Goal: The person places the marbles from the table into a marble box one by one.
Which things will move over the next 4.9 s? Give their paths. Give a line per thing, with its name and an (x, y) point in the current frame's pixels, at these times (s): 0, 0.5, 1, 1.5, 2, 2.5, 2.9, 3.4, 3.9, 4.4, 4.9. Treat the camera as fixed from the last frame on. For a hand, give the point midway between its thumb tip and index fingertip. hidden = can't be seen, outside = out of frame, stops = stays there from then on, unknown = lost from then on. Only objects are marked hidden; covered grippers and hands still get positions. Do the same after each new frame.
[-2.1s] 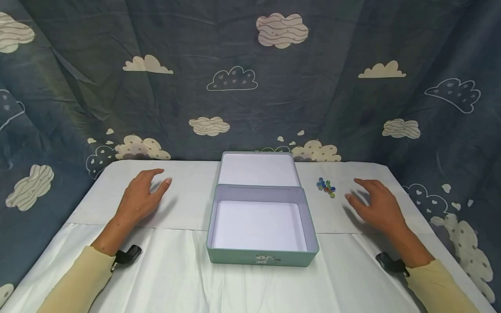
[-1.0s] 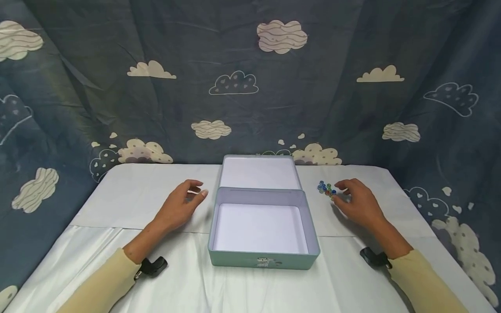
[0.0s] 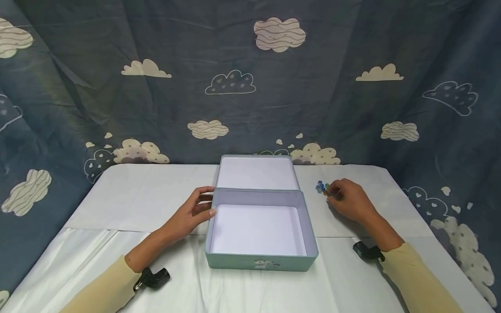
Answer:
gray glass marble: hidden (329, 195) (328, 196) (318, 192) (302, 196) (296, 202) (295, 213) stops
right hand: (335, 195) (334, 198) (335, 197) (325, 192) (309, 198) (304, 203) (310, 197) (325, 187) (337, 187) (343, 200) (345, 206)

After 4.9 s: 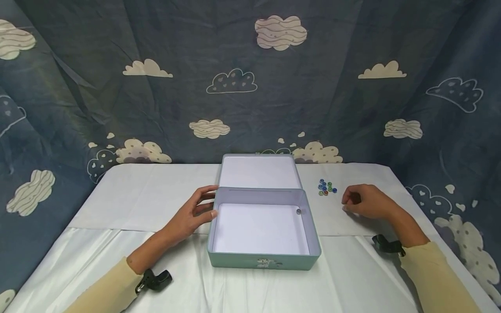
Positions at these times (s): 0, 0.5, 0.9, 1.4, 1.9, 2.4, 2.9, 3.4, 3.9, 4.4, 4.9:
yellow-green glass marble: (344, 206) (334, 196) (323, 191) (310, 198) (300, 196) (286, 211) stops
right hand: (348, 205) (340, 197) (329, 191) (315, 195) (305, 196) (305, 195) (317, 184) (331, 182) (332, 191) stops

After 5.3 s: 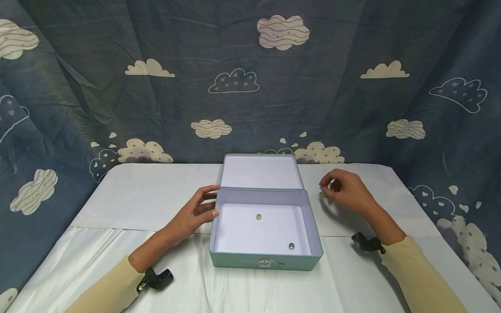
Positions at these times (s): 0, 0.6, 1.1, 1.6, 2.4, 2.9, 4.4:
red glass marble: (322, 188) (315, 187) (307, 191) (301, 224) stops
right hand: (329, 187) (321, 187) (314, 190) (315, 190) (327, 186) (328, 193) (321, 191)

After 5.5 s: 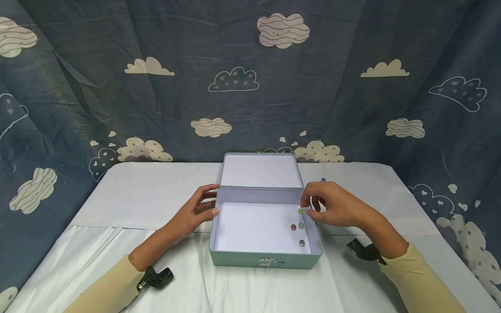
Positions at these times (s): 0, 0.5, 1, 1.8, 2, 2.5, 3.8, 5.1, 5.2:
blue glass marble: hidden hidden hidden (336, 190) (335, 191) (335, 191) (307, 206) hidden hidden
right hand: (311, 209) (320, 191) (338, 181) (342, 190) (342, 192) (341, 190) (313, 206) (315, 197) (320, 194)

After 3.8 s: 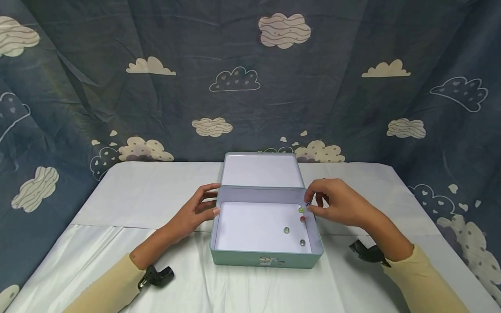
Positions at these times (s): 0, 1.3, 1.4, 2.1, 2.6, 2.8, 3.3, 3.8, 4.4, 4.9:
blue glass marble: (308, 205) hidden hidden (289, 209) stops
green glass marble: hidden hidden hidden (328, 210) (329, 214) (329, 213) (326, 207) (322, 201) (311, 202) (306, 204)
right hand: (313, 206) (316, 197) (320, 194) (333, 207) (335, 213) (334, 213) (334, 205) (328, 201) (317, 203) (313, 205)

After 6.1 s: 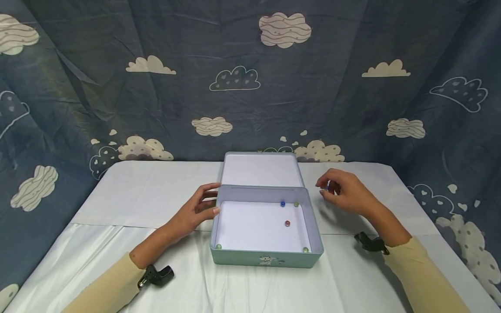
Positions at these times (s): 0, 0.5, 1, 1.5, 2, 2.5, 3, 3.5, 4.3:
blue glass marble: (326, 188) (326, 188) (327, 188) (328, 192) (325, 192) (317, 191) (310, 200) (302, 216) (257, 227)
right hand: (325, 189) (335, 186) (333, 189) (334, 194) (332, 193) (324, 191) (315, 201) (308, 219) (308, 210)

